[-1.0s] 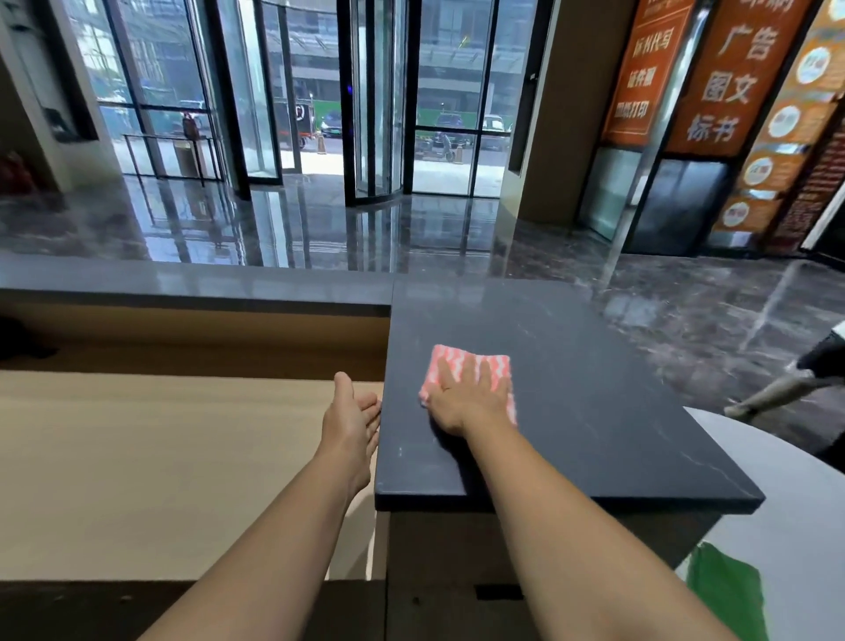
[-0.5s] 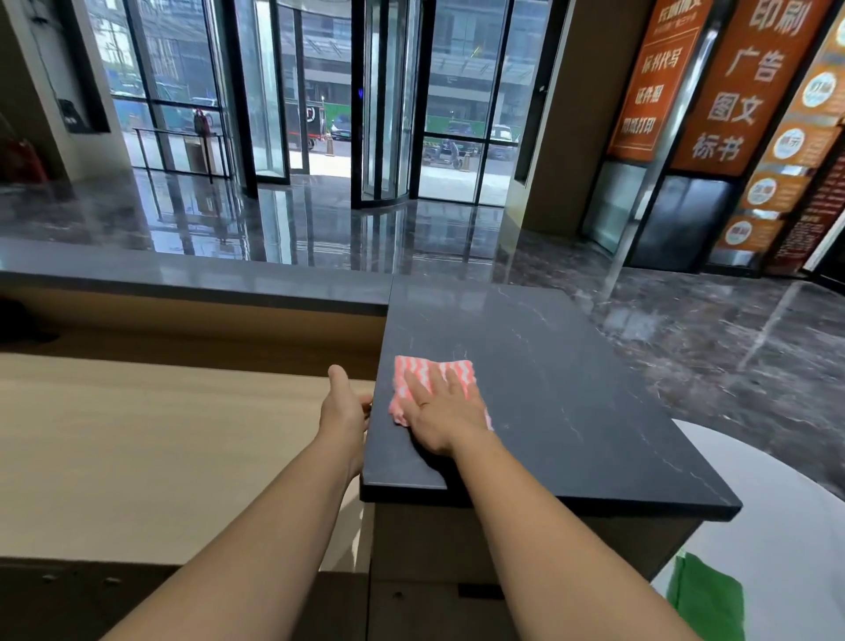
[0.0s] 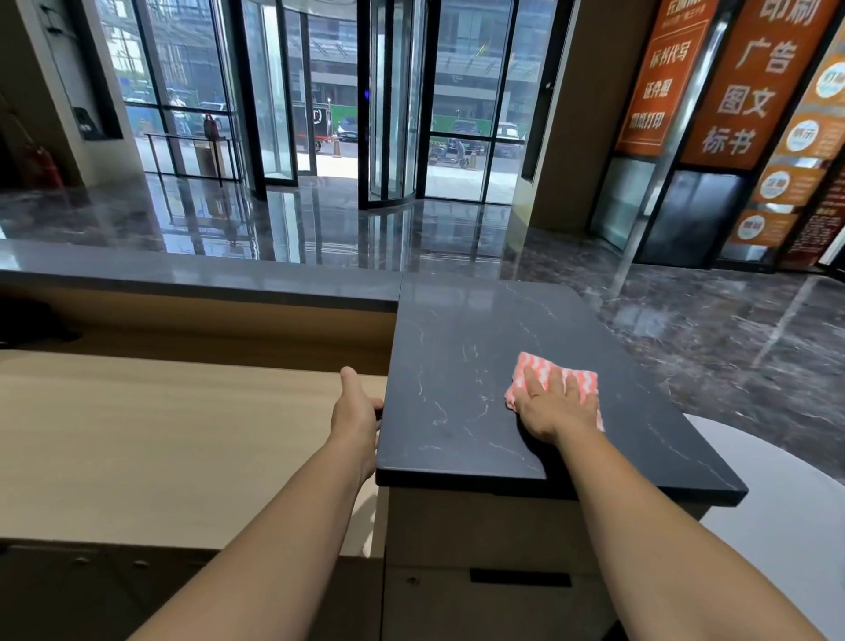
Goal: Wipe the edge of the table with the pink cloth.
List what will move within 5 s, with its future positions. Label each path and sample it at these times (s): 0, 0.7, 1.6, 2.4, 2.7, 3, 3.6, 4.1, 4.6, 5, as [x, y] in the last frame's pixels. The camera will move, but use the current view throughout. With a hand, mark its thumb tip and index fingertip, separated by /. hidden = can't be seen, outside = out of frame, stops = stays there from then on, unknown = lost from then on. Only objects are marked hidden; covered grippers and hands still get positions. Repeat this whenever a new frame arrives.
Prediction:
pink and white striped cloth: [554, 390] [404, 415] [526, 437] [482, 413] [437, 366] [411, 335] [412, 309] [411, 334] [405, 393] [390, 447]
left hand: [353, 366]/[392, 397] [328, 388]/[366, 415] [353, 390]/[396, 417] [393, 364]/[414, 397] [373, 330]/[391, 349] [368, 298]/[388, 318] [389, 302]/[405, 312] [379, 320]/[401, 338] [361, 379]/[392, 400] [352, 437]/[376, 470]
right hand: [523, 388]/[531, 363] [366, 425]/[368, 387] [488, 453]/[495, 396] [450, 423]/[453, 378] [408, 374]/[412, 340] [381, 347]/[383, 316] [392, 319]/[391, 296] [386, 360]/[385, 317] [367, 423]/[368, 378] [369, 480]/[364, 432]

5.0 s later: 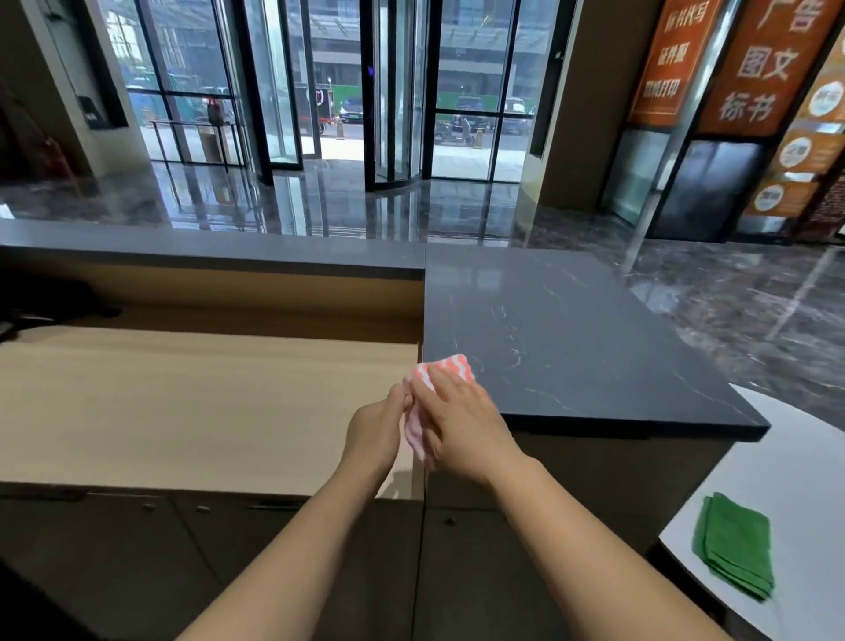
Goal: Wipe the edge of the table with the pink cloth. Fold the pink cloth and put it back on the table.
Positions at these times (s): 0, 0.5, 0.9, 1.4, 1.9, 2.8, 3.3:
pink and white striped cloth: [436, 390] [496, 395] [598, 400] [698, 406] [735, 426] outside outside
left hand: [402, 380]/[423, 411] [463, 443]/[470, 411] [582, 415]/[583, 391] [674, 417]/[666, 410] [707, 406]/[696, 393] outside [837, 596]/outside
right hand: [418, 420]/[410, 378] [491, 423]/[484, 379] [593, 432]/[586, 391] [700, 427]/[684, 387] [752, 425]/[746, 386] outside outside

